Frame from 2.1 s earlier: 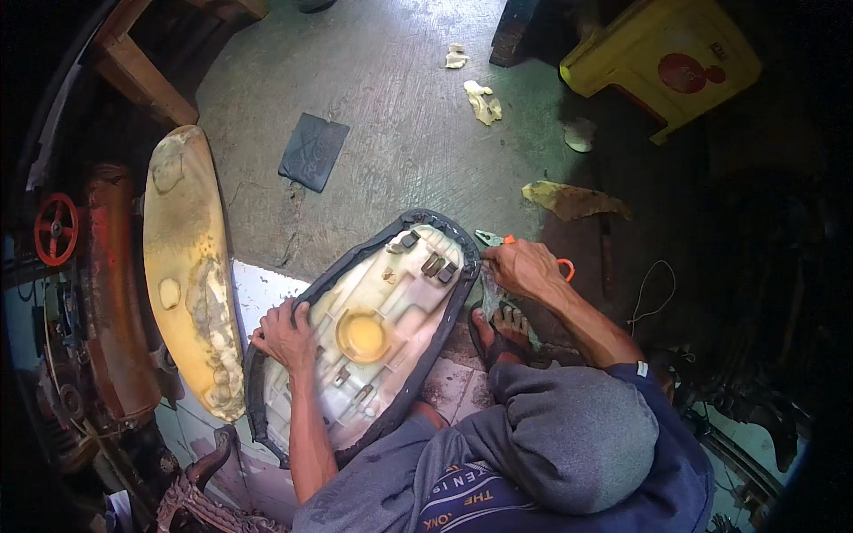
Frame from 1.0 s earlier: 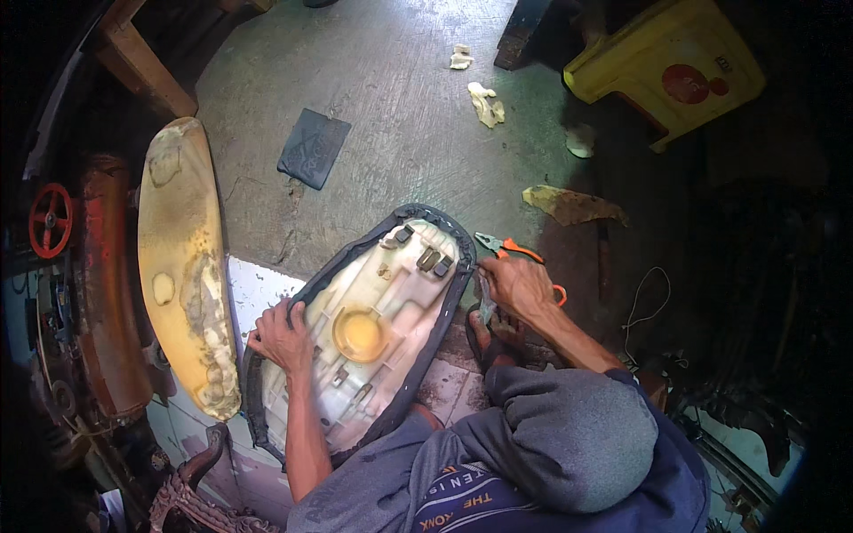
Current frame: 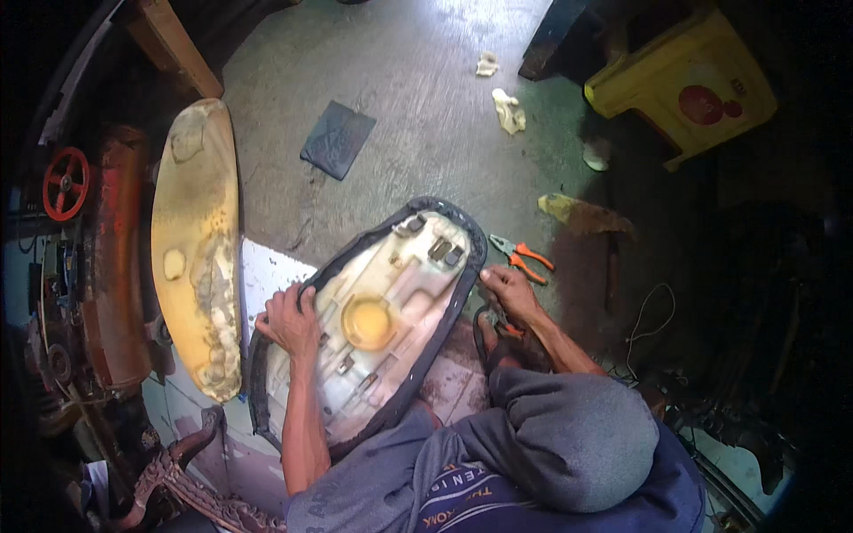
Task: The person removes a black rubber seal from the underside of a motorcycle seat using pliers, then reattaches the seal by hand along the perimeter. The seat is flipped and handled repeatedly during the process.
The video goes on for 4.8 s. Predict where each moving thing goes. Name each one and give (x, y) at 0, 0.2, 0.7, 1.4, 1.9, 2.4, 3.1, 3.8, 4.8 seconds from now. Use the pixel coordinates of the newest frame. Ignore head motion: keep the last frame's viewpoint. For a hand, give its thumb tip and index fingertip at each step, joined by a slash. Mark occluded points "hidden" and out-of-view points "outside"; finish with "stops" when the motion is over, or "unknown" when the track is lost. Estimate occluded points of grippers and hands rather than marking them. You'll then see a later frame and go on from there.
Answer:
orange-handled pliers: (518, 256) (518, 256) (518, 256) (518, 256) (518, 256) (508, 261) (502, 247) (505, 270) (499, 287)
scissor blade with orange loop handle: (498, 306) (517, 298) (511, 307) (504, 306) hidden hidden hidden hidden hidden
black vinyl seat cover: (437, 334) (434, 338) (435, 338) (435, 336) (436, 337) (456, 304) (461, 297) stops
left hand: (310, 289)/(297, 287) (309, 290)/(298, 286) (310, 288)/(298, 284) (309, 289)/(297, 286) (388, 315)/(363, 293) (452, 344)/(452, 312) (457, 342)/(468, 317) (455, 340)/(468, 313) (446, 344)/(466, 314)
right hand: (481, 271)/(482, 286) (482, 288)/(482, 285) (476, 294)/(477, 294) (462, 300)/(472, 302) (520, 275)/(528, 244) (520, 282)/(522, 266) (504, 273)/(511, 263) (505, 294)/(502, 286) (499, 298)/(491, 303)

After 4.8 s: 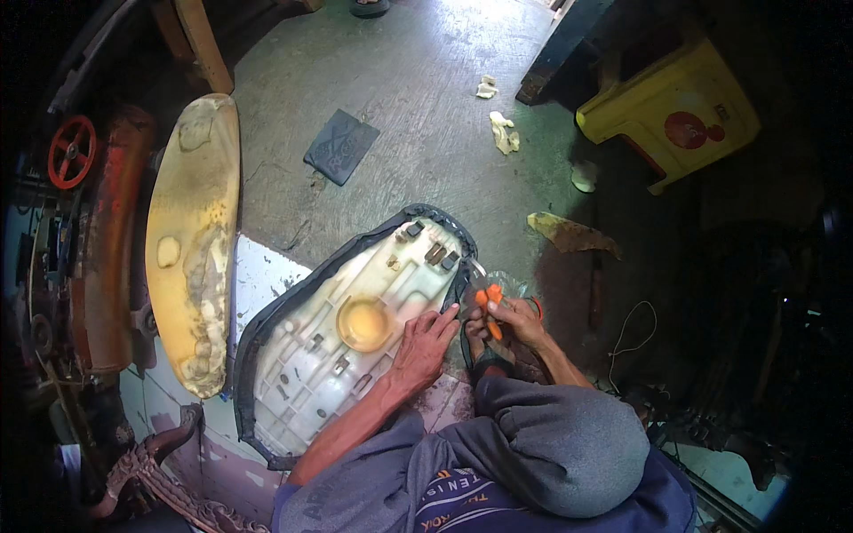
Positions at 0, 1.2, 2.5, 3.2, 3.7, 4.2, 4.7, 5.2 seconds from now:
orange-handled pliers: (488, 296) (510, 298) (527, 289) (519, 284) (526, 269) (505, 274) (503, 274) (562, 216)
black vinyl seat cover: (452, 298) (452, 305) (464, 304) (462, 313) (452, 336) (435, 357) stops
left hand: (435, 351)/(455, 322) (451, 352)/(457, 346) (449, 366)/(455, 363) (425, 354)/(436, 324) (411, 371)/(421, 344) (333, 276)/(325, 278) (336, 275)/(326, 279) (340, 275)/(327, 278)
right hand: (489, 306)/(480, 312) (501, 308)/(516, 303) (485, 277)/(486, 281) (496, 290)/(509, 270) (522, 282)/(530, 261) (498, 306)/(502, 282) (491, 306)/(497, 288) (505, 273)/(510, 263)

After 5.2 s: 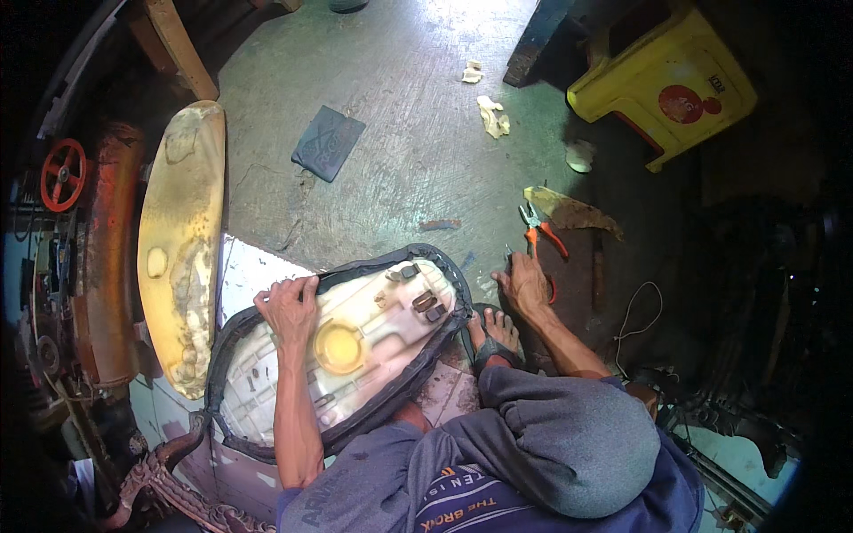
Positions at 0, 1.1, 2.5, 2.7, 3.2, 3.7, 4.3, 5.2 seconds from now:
scissor blade with orange loop handle: (538, 272) (542, 268) (505, 267) (495, 273) (492, 300) (488, 302) (502, 263) (489, 270)
left hand: (318, 282)/(307, 284) (302, 259)/(289, 265) (335, 277)/(316, 281) stops
right hand: (505, 276)/(512, 264) (533, 281)/(546, 265) (476, 274)/(470, 267) (468, 270)/(465, 270) (471, 282)/(466, 280) (468, 283)/(469, 295) (461, 267)/(466, 263) (461, 262)/(464, 268)

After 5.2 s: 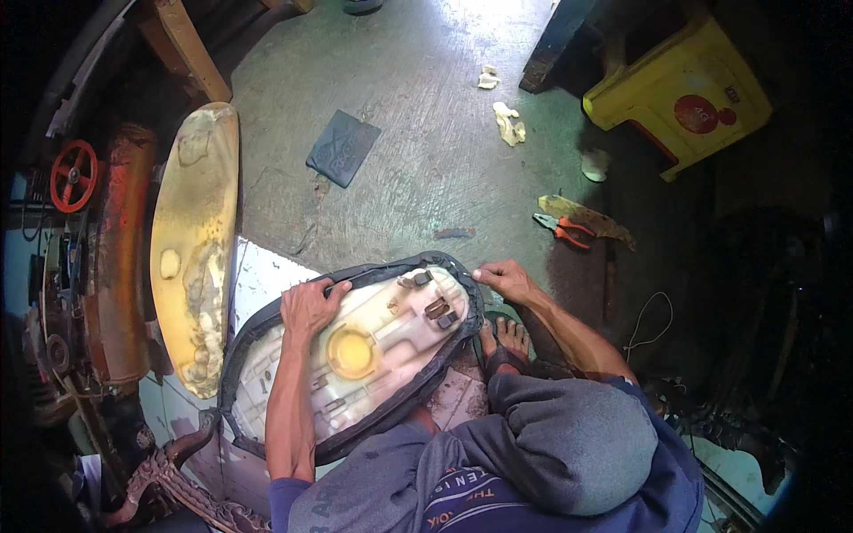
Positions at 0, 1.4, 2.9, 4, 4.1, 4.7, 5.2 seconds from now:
motorcycle seat with white plastic base: (352, 353) (357, 363) (359, 369) (359, 371) (360, 368) (360, 370) (357, 363)
orange-handled pliers: (564, 229) (564, 229) (564, 229) (564, 229) (564, 229) (564, 229) (553, 212)
scissor blade with orange loop handle: (501, 281) (512, 268) (503, 285) (504, 273) (501, 271) (488, 263) (527, 260)
black vinyl seat cover: (426, 376) (429, 391) (431, 398) (429, 400) (432, 397) (433, 399) (433, 389)
left hand: (349, 284)/(329, 288) (355, 293)/(334, 299) (360, 300)/(338, 305) (362, 307)/(339, 312) (361, 304)/(339, 308) (360, 302)/(338, 308) (365, 295)/(351, 290)
right hand: (474, 272)/(476, 278) (474, 280)/(474, 273) (477, 285)/(480, 287) (473, 290)/(477, 286) (476, 280)/(478, 280) (462, 269)/(464, 272) (558, 229)/(565, 196)

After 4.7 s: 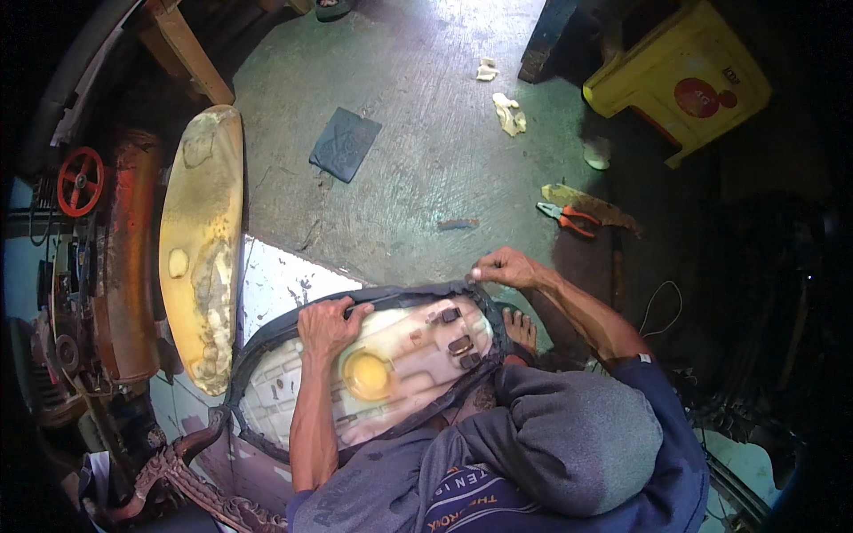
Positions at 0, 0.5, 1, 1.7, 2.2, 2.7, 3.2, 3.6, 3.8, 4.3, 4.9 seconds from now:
motorcycle seat with white plastic base: (368, 373) (366, 366) (363, 363) (364, 364) (363, 364) (364, 363) (364, 357) stops
orange-handled pliers: (568, 219) (570, 222) (512, 297) (508, 302) (513, 299) (514, 323) (512, 308) (509, 326) (514, 310) (487, 278) (501, 291)
scissor blade with orange loop handle: (501, 273) (542, 279) stops
black vinyl seat cover: (440, 404) (441, 394) (439, 388) (440, 387) (439, 386) (439, 388) (437, 376) stops
left hand: (370, 305)/(347, 310) (374, 299)/(361, 292) (377, 294)/(361, 288) (377, 292)/(361, 286) (376, 292)/(360, 286) (376, 292)/(360, 286) (363, 283)/(349, 279) stops
right hand: (475, 274)/(476, 276) (573, 234)/(581, 201) (527, 314)/(528, 293) (512, 323)/(506, 318) (519, 321)/(513, 300) (517, 333)/(507, 326) (518, 329)/(525, 309) (513, 337)/(509, 335) (517, 333)/(518, 316) (503, 292)/(504, 280) (507, 307)/(498, 306)

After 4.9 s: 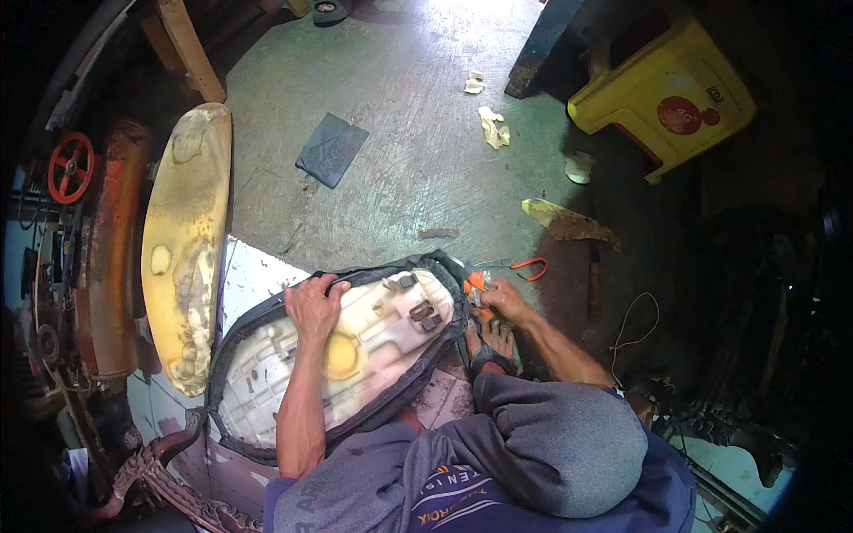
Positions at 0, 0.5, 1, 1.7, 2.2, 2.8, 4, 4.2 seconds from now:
motorcycle seat with white plastic base: (339, 354) (338, 357) (339, 358) (340, 366) (282, 316) (164, 331) (271, 336) (293, 334)
orange-handled pliers: (475, 285) (476, 264) (469, 279) (506, 266) (506, 266) hidden hidden hidden
black vinyl seat cover: (413, 376) (415, 373) (416, 374) (415, 388) (418, 359) (530, 275) (491, 259) (495, 258)
left hand: (346, 283)/(333, 279) (365, 277)/(359, 270) (380, 271)/(381, 253) (394, 287)/(386, 268) (219, 242)/(211, 234) unknown
right hand: (481, 303)/(473, 302) (484, 290)/(480, 269) (483, 293)/(478, 285) (428, 259)/(435, 261) (453, 307)/(458, 305) (656, 246)/(663, 241) (406, 199)/(422, 197) (420, 192)/(436, 192)

